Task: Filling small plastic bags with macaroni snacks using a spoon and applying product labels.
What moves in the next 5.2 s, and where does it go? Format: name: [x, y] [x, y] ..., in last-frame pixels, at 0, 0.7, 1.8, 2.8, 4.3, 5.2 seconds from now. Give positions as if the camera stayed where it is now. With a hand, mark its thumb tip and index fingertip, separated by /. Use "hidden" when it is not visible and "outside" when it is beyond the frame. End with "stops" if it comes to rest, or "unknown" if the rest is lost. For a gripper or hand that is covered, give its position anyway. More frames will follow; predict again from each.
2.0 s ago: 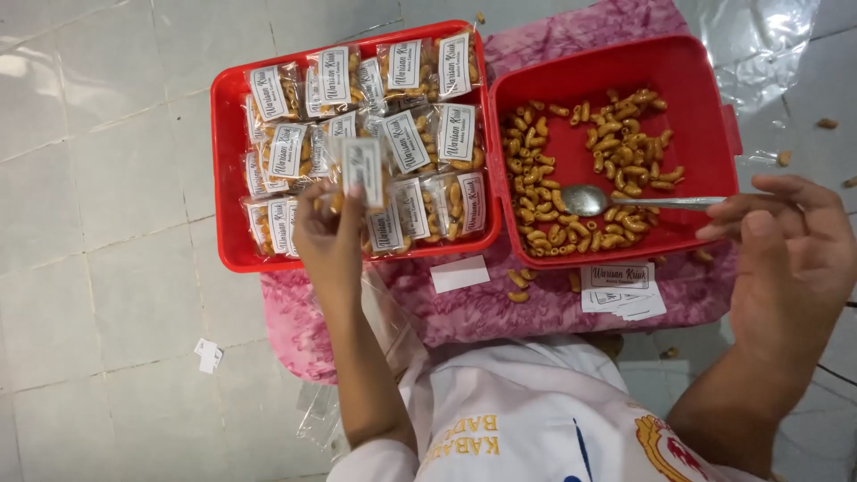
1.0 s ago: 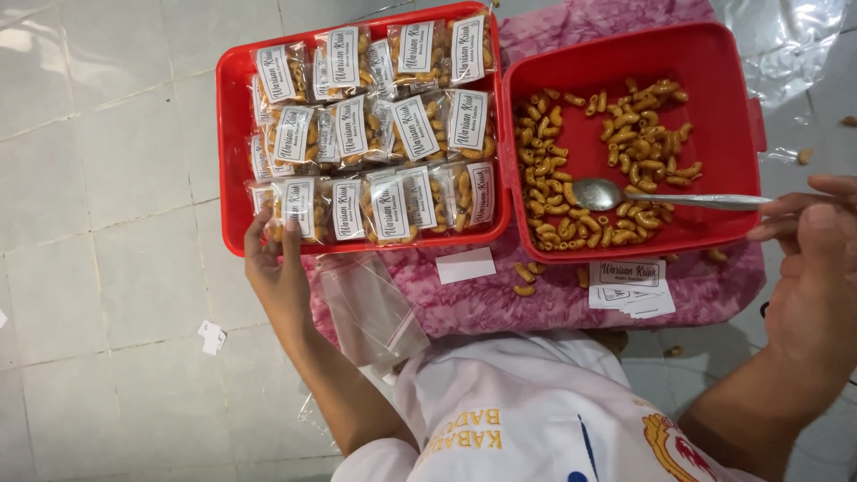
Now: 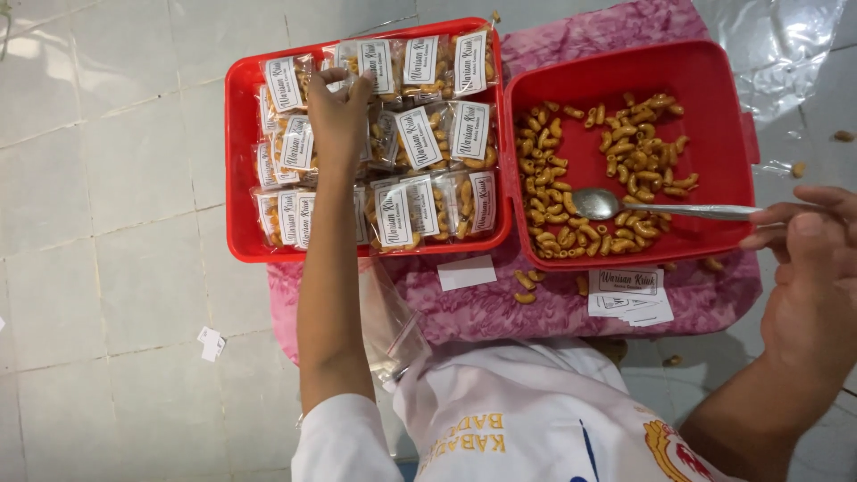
labeled packet of macaroni snacks: [368, 67] [389, 140] stops
small clear plastic zip bag: [387, 321] [387, 321] [361, 316] [476, 288] [585, 275] [568, 311]
left hand: [365, 74]/[348, 72] [397, 150]/[374, 125] [260, 248]/[263, 237] [487, 287]/[476, 231] [570, 280]/[579, 245] [534, 336]/[596, 260]
right hand: [805, 221]/[810, 186] [791, 228]/[794, 196] [390, 354]/[384, 348] [541, 215]/[540, 200] [579, 287]/[593, 270] [574, 331]/[574, 310]

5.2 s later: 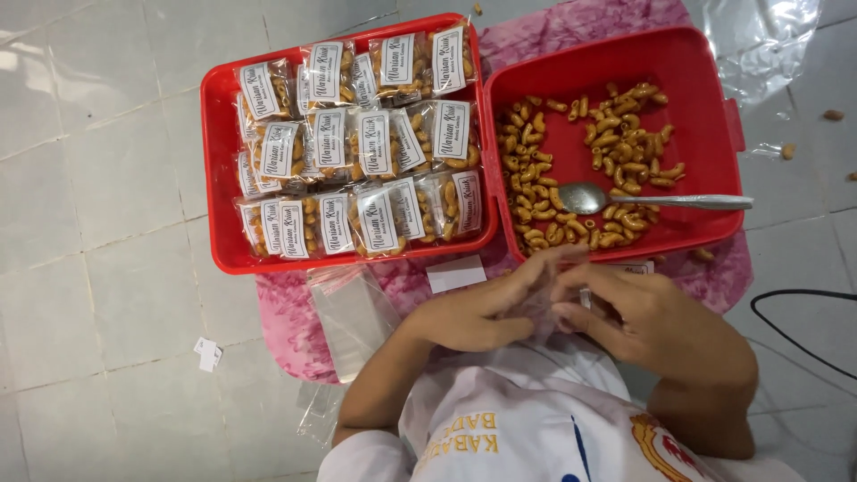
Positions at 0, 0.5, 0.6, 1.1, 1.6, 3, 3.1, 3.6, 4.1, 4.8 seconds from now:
metal spoon: [651, 201] [651, 201] [651, 201] [651, 201] [651, 201] [632, 115] [618, 140] [657, 158] [747, 151] [702, 118]
small clear plastic zip bag: [546, 305] [560, 304] [558, 307] [566, 274] [550, 239] [482, 217] [484, 217] [505, 213] [548, 199] [580, 197]
left hand: [523, 330]/[580, 251] [540, 350]/[591, 255] [532, 350]/[589, 249] [575, 247]/[590, 202] [555, 215]/[546, 197] [497, 199]/[486, 182] [498, 199]/[487, 182] [514, 199]/[497, 179] [556, 182]/[533, 160] [625, 258]/[593, 142]
right hand: [562, 322]/[561, 302] [562, 358]/[552, 347] [566, 347]/[552, 343] [574, 322]/[547, 257] [687, 204]/[709, 164] [655, 105]/[664, 93] [636, 127]/[639, 120] [709, 118]/[711, 124] [855, 99]/[822, 76] [721, 69]/[737, 35]

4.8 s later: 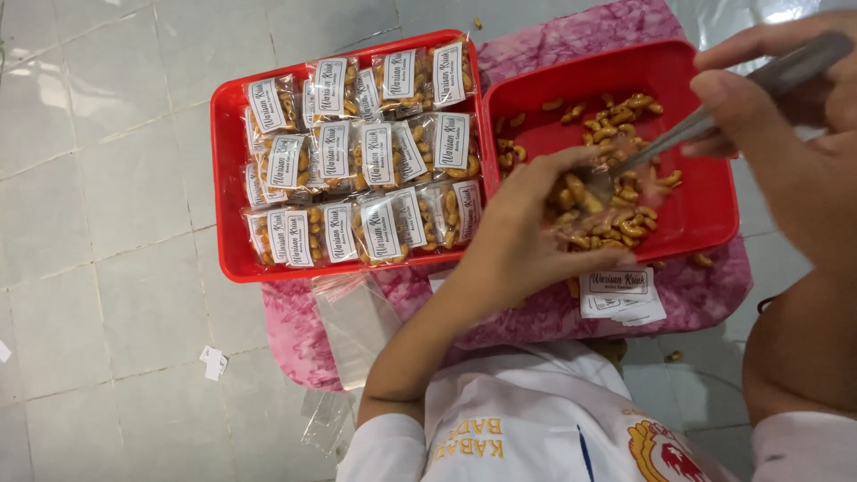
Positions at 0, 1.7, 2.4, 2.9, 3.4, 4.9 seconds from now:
metal spoon: [690, 127] hidden [680, 169] hidden hidden hidden
small clear plastic zip bag: [578, 204] [559, 171] [526, 168] [557, 192] [576, 222] [559, 180]
left hand: [624, 263]/[590, 150] [556, 182]/[591, 144] [531, 180]/[556, 125] [577, 249]/[584, 160] [588, 270]/[604, 184] [569, 184]/[600, 156]

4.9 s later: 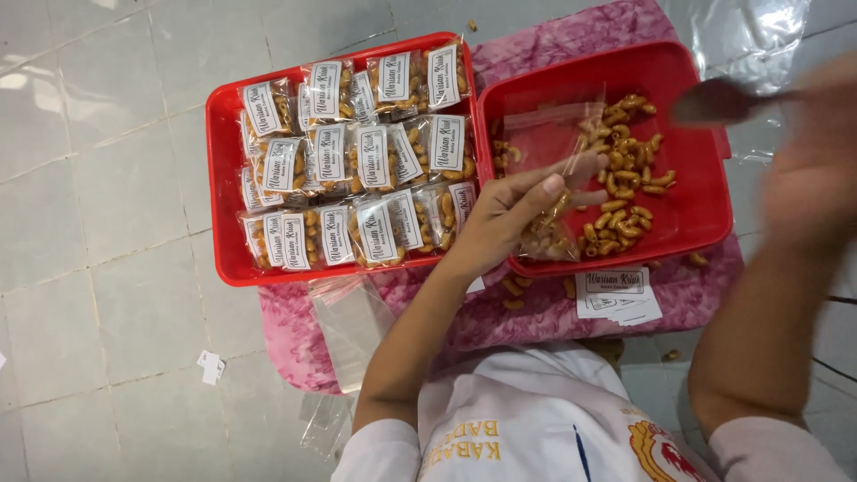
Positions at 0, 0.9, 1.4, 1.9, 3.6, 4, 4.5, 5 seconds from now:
metal spoon: hidden hidden hidden hidden [642, 134] [630, 157] [761, 127] [736, 143]
small clear plastic zip bag: [552, 181] [570, 187] [594, 179] [599, 176] [517, 178] [508, 174] [531, 193] [568, 209]
left hand: [562, 185]/[593, 156] [591, 236]/[591, 228] [596, 242]/[608, 216] [589, 262]/[602, 230] [484, 160]/[546, 117] [483, 153]/[540, 126] [513, 177]/[570, 152] [545, 199]/[597, 161]

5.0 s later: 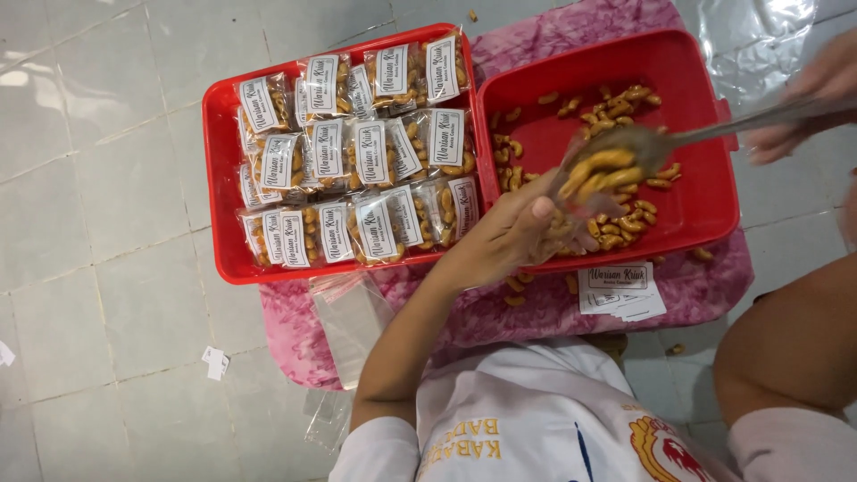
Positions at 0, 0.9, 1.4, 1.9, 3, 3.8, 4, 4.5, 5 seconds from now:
metal spoon: [740, 138] [673, 182] [719, 130] hidden [683, 166] [700, 147] [711, 143] [683, 150] [670, 176]
small clear plastic zip bag: [569, 208] [581, 195] [575, 212] [536, 188] [587, 202] [599, 205] [608, 178] [598, 215] [549, 179]
left hand: [546, 198]/[598, 159] [583, 206]/[620, 172] [596, 234]/[618, 185] [563, 208]/[580, 156] [599, 206]/[621, 185] [615, 223]/[631, 203] [618, 248]/[626, 216] [605, 261]/[661, 213] [539, 189]/[609, 167]

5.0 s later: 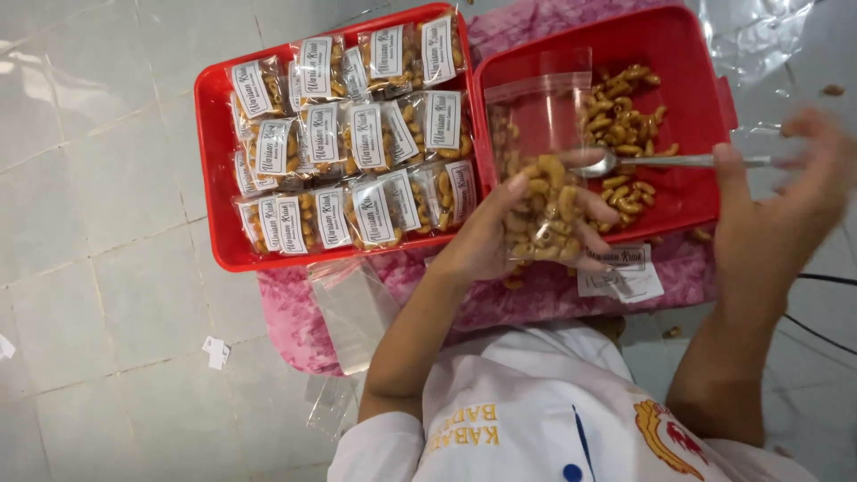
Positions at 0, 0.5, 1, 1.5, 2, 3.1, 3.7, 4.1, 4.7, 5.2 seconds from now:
metal spoon: [663, 161] [584, 170] stops
small clear plastic zip bag: [540, 167] [529, 171] [522, 172] [568, 234] [595, 236] [610, 237] [611, 236] [611, 237] [603, 230] [615, 209]
white paper product label: [616, 256] [611, 253] [654, 255] [711, 277] [573, 253] [578, 240] [591, 247] [576, 249] [544, 234] [576, 234]
left hand: [529, 178]/[601, 154] [475, 166]/[578, 154] [500, 197]/[579, 158] [553, 250]/[557, 166] [539, 210]/[537, 159] [521, 202]/[559, 179] [548, 252]/[553, 167] [568, 290]/[557, 168] [547, 239]/[542, 176] [571, 250]/[563, 187]
right hand: [727, 157]/[773, 131] [628, 253]/[675, 264] [687, 262]/[697, 259] [775, 312]/[791, 243] [648, 258]/[648, 220] [642, 254]/[666, 220] [674, 267]/[683, 242] [663, 281]/[670, 253] [722, 299]/[713, 261] [681, 209]/[700, 174]

